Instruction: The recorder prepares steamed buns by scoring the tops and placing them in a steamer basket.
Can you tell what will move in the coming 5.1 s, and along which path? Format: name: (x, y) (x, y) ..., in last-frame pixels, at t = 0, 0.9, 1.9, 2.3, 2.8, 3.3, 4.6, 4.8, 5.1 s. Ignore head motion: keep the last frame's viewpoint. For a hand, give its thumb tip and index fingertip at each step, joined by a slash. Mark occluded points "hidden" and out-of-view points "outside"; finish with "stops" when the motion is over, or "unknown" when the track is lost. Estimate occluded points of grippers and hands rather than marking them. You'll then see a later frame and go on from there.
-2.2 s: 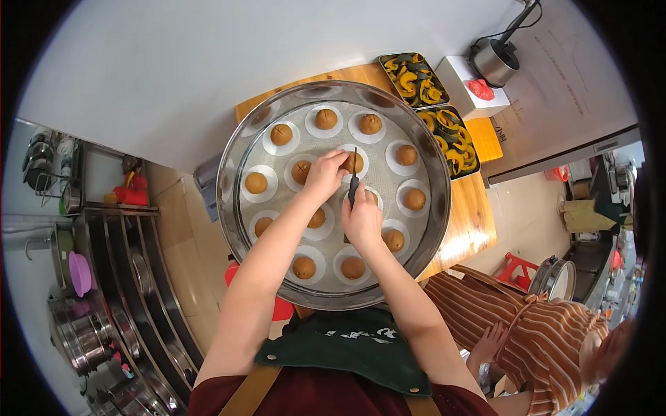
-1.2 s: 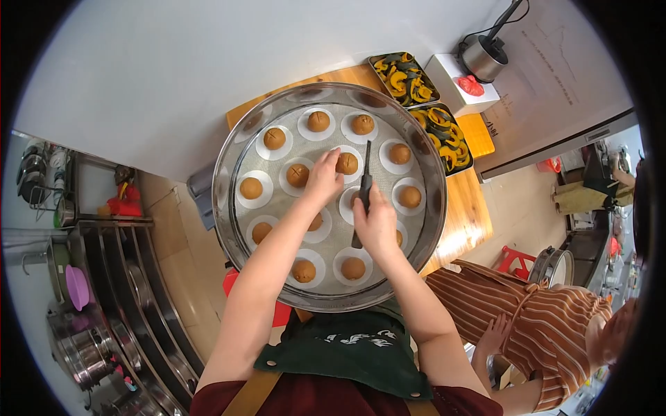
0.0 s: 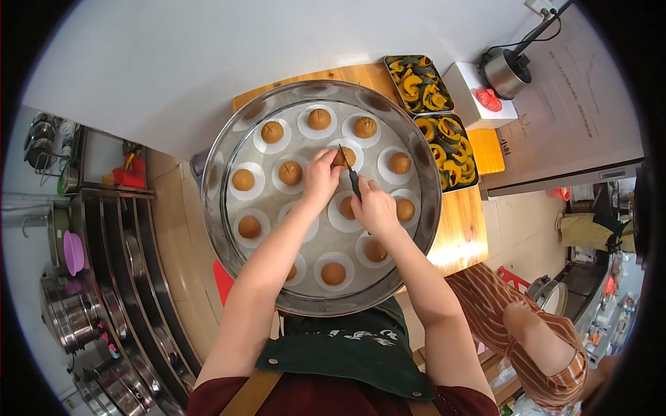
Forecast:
black-handled knife: (353, 179) (350, 191) (266, 200) (271, 206) (276, 192) (263, 192) (326, 225) (321, 233) (317, 229)
left hand: (341, 169)/(337, 152) (321, 180)/(312, 157) (249, 187)/(241, 174) (248, 187)/(241, 175) (263, 181)/(242, 172) (250, 187)/(236, 170) (274, 210)/(263, 191) (299, 223)/(291, 207) (301, 220)/(296, 214)
right hand: (357, 199)/(362, 180) (353, 211)/(357, 188) (273, 214)/(269, 194) (278, 221)/(274, 200) (283, 210)/(279, 187) (271, 206)/(267, 184) (336, 242)/(329, 219) (330, 249)/(325, 227) (326, 244)/(320, 223)

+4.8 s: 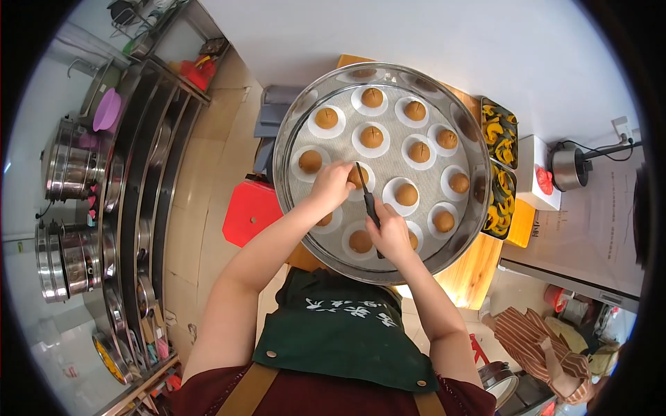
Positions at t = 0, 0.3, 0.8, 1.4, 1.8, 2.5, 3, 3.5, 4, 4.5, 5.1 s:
black-handled knife: (369, 202) (366, 197) (366, 201) (388, 205) (378, 199) (369, 195) (407, 206) (449, 250) (460, 242) (488, 181) (469, 191)
brown dough bun on paper: (358, 176) (360, 176) (360, 177) (360, 175) (361, 173) (362, 173) (360, 175) (394, 203) stops
left hand: (353, 184)/(354, 167) (354, 184)/(352, 176) (354, 180)/(351, 178) (362, 185)/(352, 168) (353, 188)/(360, 163) (354, 181)/(355, 172) (354, 178)/(357, 161) (284, 115)/(273, 96) (276, 156)/(283, 139) (312, 238)/(292, 212) (325, 188)/(317, 162)
right hand: (370, 219)/(375, 199) (367, 214)/(372, 193) (366, 218)/(373, 198) (387, 226)/(394, 202) (378, 218)/(383, 196) (367, 212)/(375, 194) (401, 223)/(411, 201) (439, 257)/(456, 245) (450, 246)/(463, 237) (485, 187)/(495, 176) (460, 201)/(470, 190)

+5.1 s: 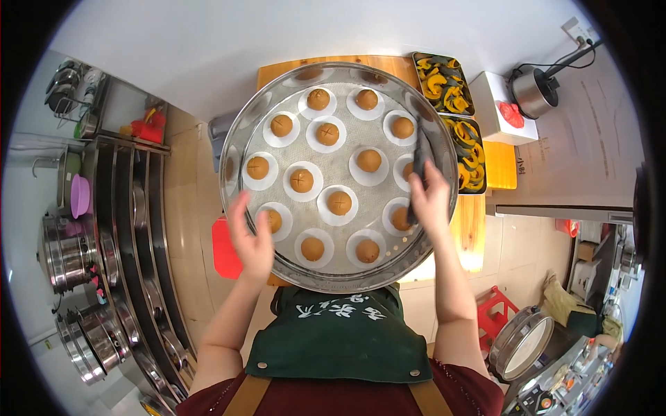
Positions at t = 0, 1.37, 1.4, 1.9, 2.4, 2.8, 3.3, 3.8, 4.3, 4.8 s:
black-handled knife: (419, 161) (368, 190) (367, 195) (386, 195) (377, 186) (372, 180) (368, 193) (396, 147) (378, 125) (379, 124)
left hand: (263, 215)/(246, 195) (364, 165)/(370, 151) (364, 165)/(369, 151) (375, 173)/(369, 148) (366, 167)/(372, 142) (366, 165)/(371, 147) (364, 165)/(369, 148) (360, 125)/(359, 103) (365, 108)/(365, 92) (364, 106)/(362, 94)
right hand: (412, 176)/(421, 159) (361, 208)/(378, 190) (361, 211)/(377, 193) (378, 214)/(396, 195) (372, 203)/(388, 183) (368, 195)/(384, 177) (363, 212)/(378, 193) (393, 160)/(406, 141) (378, 140)/(385, 122) (380, 139)/(384, 121)

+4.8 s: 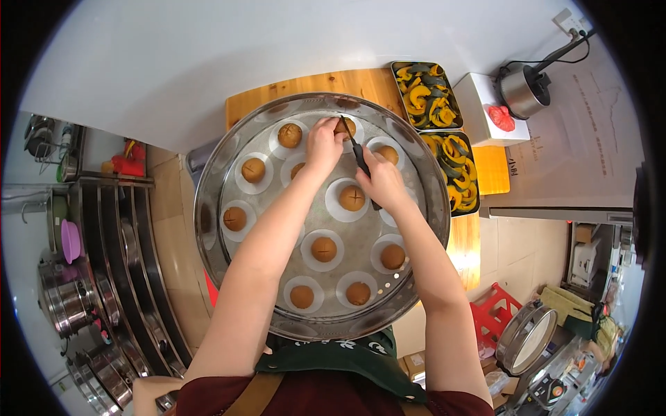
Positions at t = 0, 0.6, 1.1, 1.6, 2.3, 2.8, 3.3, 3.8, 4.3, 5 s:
black-handled knife: (359, 155) (370, 163) (376, 163) (353, 149) (355, 158) (401, 192) (386, 178) (381, 186) (395, 197) (384, 177)
left hand: (341, 134)/(339, 120) (344, 135)/(337, 118) (346, 135)/(341, 112) (342, 138)/(335, 118) (338, 135)/(335, 121) (365, 148)/(367, 131) (380, 159)/(389, 146) (380, 158)/(387, 145) (387, 166)/(377, 145) (374, 156)/(381, 141)
right hand: (361, 171)/(365, 150) (373, 182)/(377, 156) (377, 182)/(382, 157) (355, 166)/(360, 144) (358, 175)/(361, 155) (395, 206)/(410, 186) (379, 193)/(396, 175) (374, 202)/(392, 184) (386, 215)/(405, 193) (377, 193)/(393, 174)

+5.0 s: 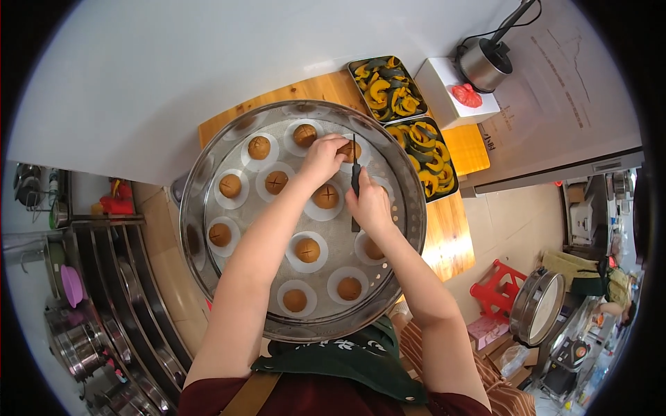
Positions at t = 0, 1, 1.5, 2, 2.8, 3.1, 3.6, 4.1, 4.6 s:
black-handled knife: (356, 175) (384, 228) (373, 217) (372, 217) (389, 228) (378, 219) (368, 209) (360, 220) (425, 248)
left hand: (343, 157)/(347, 140) (359, 178)/(368, 159) (370, 198)/(377, 186) (371, 197)/(378, 187) (376, 204)/(384, 182) (366, 199)/(383, 179) (367, 194)/(377, 182) (366, 192)/(376, 181) (357, 205)/(374, 185)
right hand: (351, 191)/(365, 170) (374, 243)/(397, 221) (365, 231)/(386, 212) (363, 233)/(384, 213) (379, 244)/(404, 220) (369, 235)/(393, 212) (360, 222)/(384, 204) (351, 236)/(374, 217) (408, 263)/(435, 243)

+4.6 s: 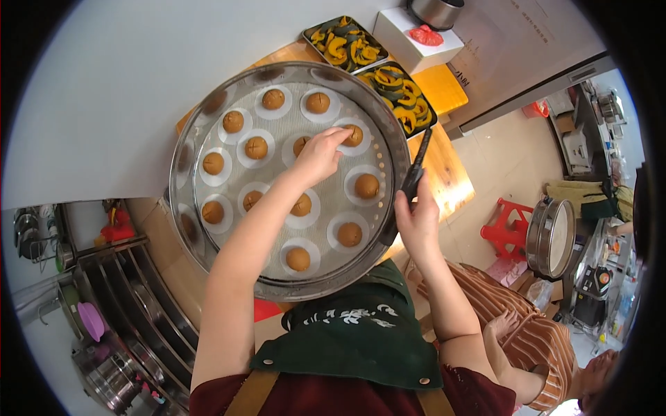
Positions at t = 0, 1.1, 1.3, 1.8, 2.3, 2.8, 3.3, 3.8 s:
black-handled knife: (413, 177) (449, 227) (449, 201) (404, 246) (374, 272) (358, 278) (388, 248) (396, 229)
left hand: (336, 154)/(348, 130) (179, 280)/(184, 281) (260, 343)/(263, 344) (235, 310)/(239, 306) (191, 186)/(188, 171) (199, 195)/(194, 180) (198, 214)/(191, 192) (201, 236)/(189, 216)
right hand: (399, 195)/(422, 169) (444, 228)/(460, 209) (445, 201)/(456, 180) (399, 253)/(410, 227) (361, 284)/(377, 264) (358, 269)/(372, 251) (372, 254)/(383, 237) (380, 238)/(390, 218)

